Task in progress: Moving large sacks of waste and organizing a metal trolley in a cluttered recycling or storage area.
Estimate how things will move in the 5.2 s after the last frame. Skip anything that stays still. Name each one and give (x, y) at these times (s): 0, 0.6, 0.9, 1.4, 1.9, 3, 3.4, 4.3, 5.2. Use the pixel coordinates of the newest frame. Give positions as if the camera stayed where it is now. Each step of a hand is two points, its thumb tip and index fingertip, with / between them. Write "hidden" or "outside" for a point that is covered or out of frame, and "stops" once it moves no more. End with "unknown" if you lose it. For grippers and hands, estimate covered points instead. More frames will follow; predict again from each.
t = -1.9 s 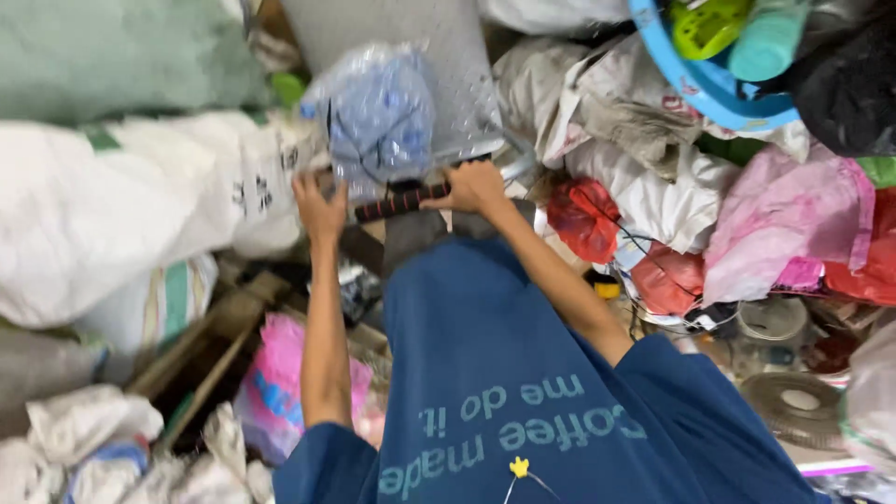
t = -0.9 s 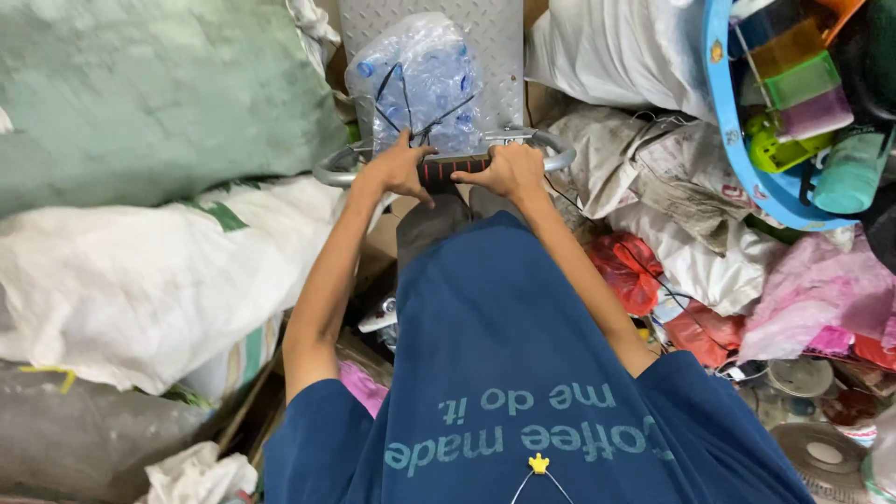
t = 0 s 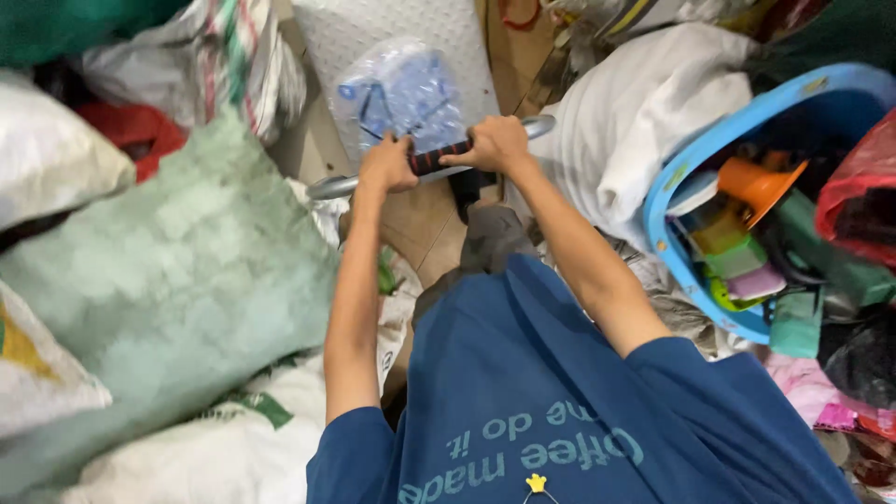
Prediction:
metal platform trolley: (403, 56) outside outside outside outside outside outside outside outside
clear bag of bluish plastic bottles: (402, 98) outside outside outside outside outside outside outside outside
left hand: (410, 174)/(409, 146) outside outside outside outside outside outside unknown
right hand: (443, 163)/(483, 143) outside outside outside outside outside outside outside outside

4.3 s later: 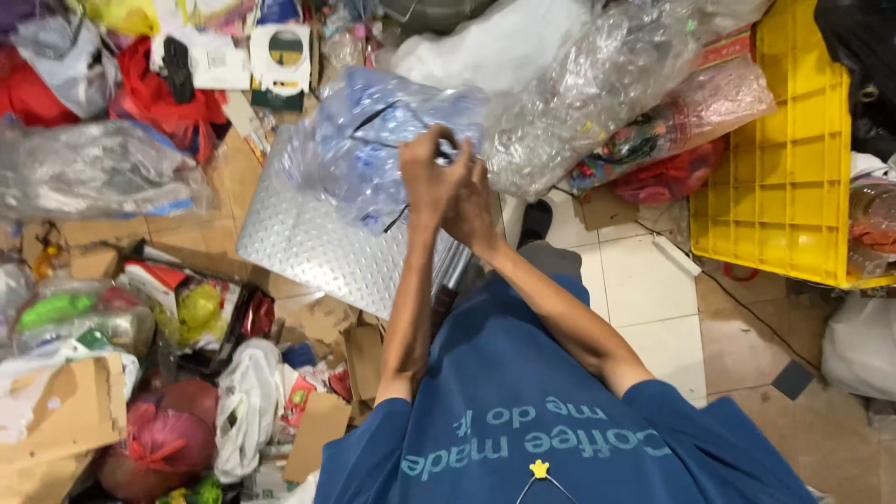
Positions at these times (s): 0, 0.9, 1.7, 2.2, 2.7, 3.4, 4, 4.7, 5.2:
metal platform trolley: (343, 245) (343, 245) (343, 245) (335, 238) (362, 266) (447, 311) (516, 350) (622, 385) (689, 427)
clear bag of bluish plastic bottles: (378, 140) outside outside stops
left hand: (467, 141)/(451, 145) (645, 28)/outside (452, 200)/(438, 188) (437, 360)/(418, 351) (443, 333)/(423, 331) (497, 380)/(488, 377) (578, 396)/(565, 391) (686, 407)/(672, 403) (758, 426)/(748, 422)
right hand: (425, 203)/(444, 153) outside (497, 159)/(507, 127) (452, 328)/(434, 310) (450, 298)/(445, 292) (512, 344)/(509, 338) (596, 366)/(592, 358) (709, 382)/(698, 373) (789, 409)/(776, 389)

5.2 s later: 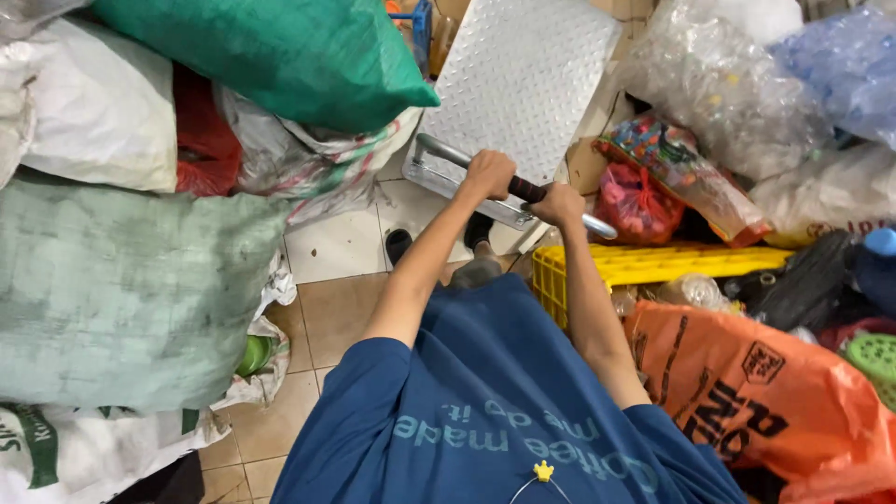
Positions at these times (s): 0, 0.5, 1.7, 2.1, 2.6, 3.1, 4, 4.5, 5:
metal platform trolley: (515, 98) (487, 154) (440, 258) (418, 308) (392, 329) (364, 341) (331, 404) (313, 422) (291, 448)
left hand: (498, 187)/(500, 180) (426, 225)/(428, 218) (409, 358)/(411, 351) (364, 411)/(365, 404) (322, 431)/(325, 424) (268, 434)/(272, 429) outside outside outside
right hand: (524, 208)/(540, 200) (452, 254)/(470, 250) (432, 383)/(446, 376) (391, 441)/(400, 432) (349, 462)/(359, 453) (294, 467)/(305, 461) outside outside outside

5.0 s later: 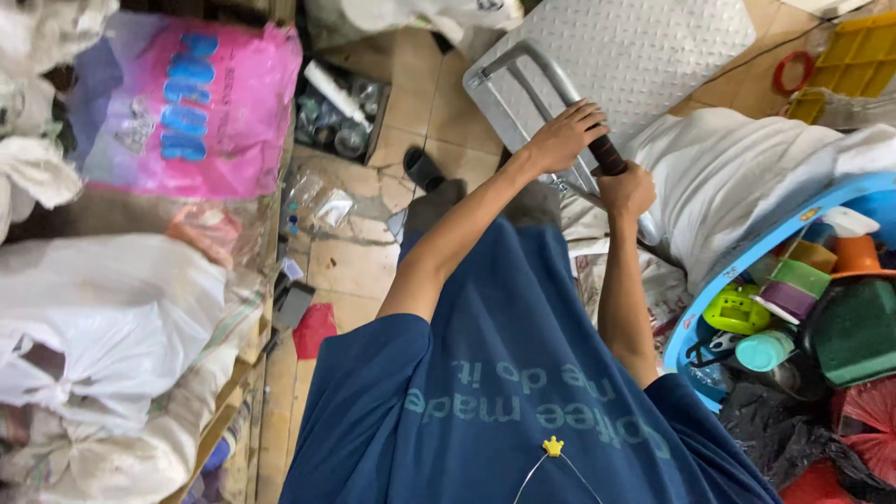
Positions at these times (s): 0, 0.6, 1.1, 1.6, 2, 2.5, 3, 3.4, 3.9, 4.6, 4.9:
metal platform trolley: (609, 63) (607, 52) (629, 25) (629, 25) (629, 25) (629, 25) (629, 25) (629, 25) (629, 25) (629, 25) (523, 163)
large white woven sack with green print and yellow ties: (413, 17) (413, 17) (413, 17) outside outside outside outside outside outside (600, 55) (574, 72)
left hand: (574, 142)/(604, 126) (487, 79)/(493, 51) outside outside outside outside outside outside outside (579, 18)/(571, 15) (545, 54)/(550, 43)
right hand: (602, 169)/(617, 167) (604, 160)/(623, 160) (581, 53)/(601, 32) outside outside outside outside outside (814, 30)/(854, 50) (668, 151)/(689, 139) (643, 169)/(657, 158)

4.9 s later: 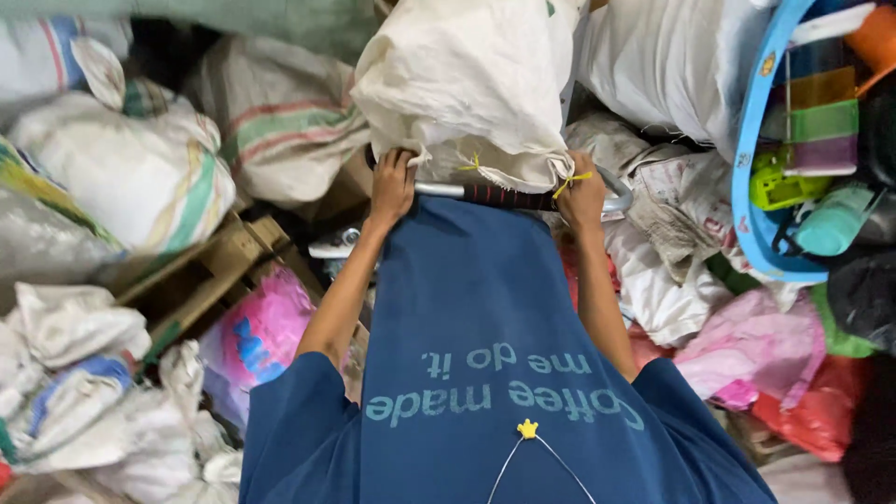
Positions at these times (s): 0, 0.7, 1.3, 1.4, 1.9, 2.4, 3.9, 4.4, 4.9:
metal platform trolley: (490, 193) (516, 134) (499, 135) (490, 144) (502, 117) (512, 66) (503, 27) outside outside
large white woven sack with green print and yellow ties: (469, 91) (495, 57) (504, 53) (495, 56) (498, 24) (506, 7) outside outside outside
left hand: (412, 164)/(410, 151) (418, 84)/(415, 65) (429, 121)/(426, 104) (423, 127)/(419, 111) (460, 109)/(432, 84) (441, 37)/(442, 51) outside outside outside
right hand: (559, 172)/(563, 155) (620, 113)/(627, 98) (585, 136)/(592, 142) (573, 142)/(579, 142) (591, 108)/(597, 91) (602, 54)/(614, 44) (577, 10)/outside outside outside

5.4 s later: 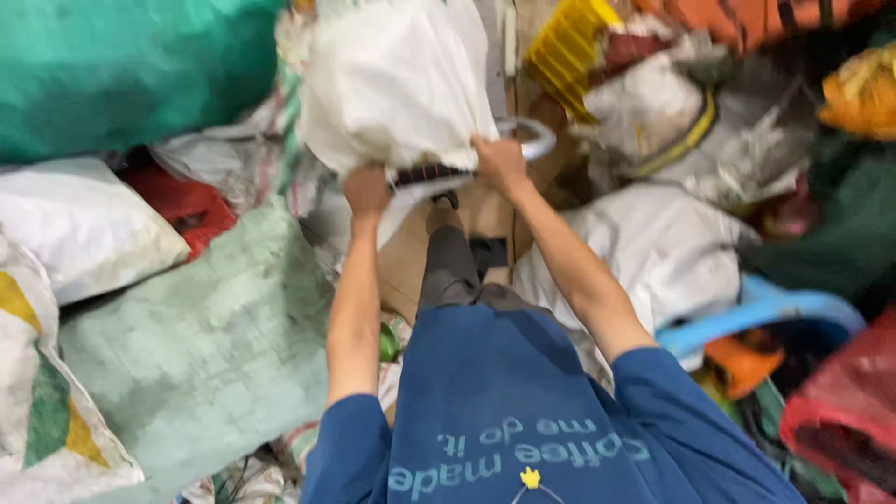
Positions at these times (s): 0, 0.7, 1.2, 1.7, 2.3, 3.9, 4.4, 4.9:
metal platform trolley: (448, 168) outside outside outside outside outside stops
large white woven sack with green print and yellow ties: (396, 87) outside outside outside outside outside outside outside
left hand: (383, 185)/(381, 171) outside outside outside outside unknown
right hand: (483, 150)/(475, 142) outside outside outside outside outside outside outside

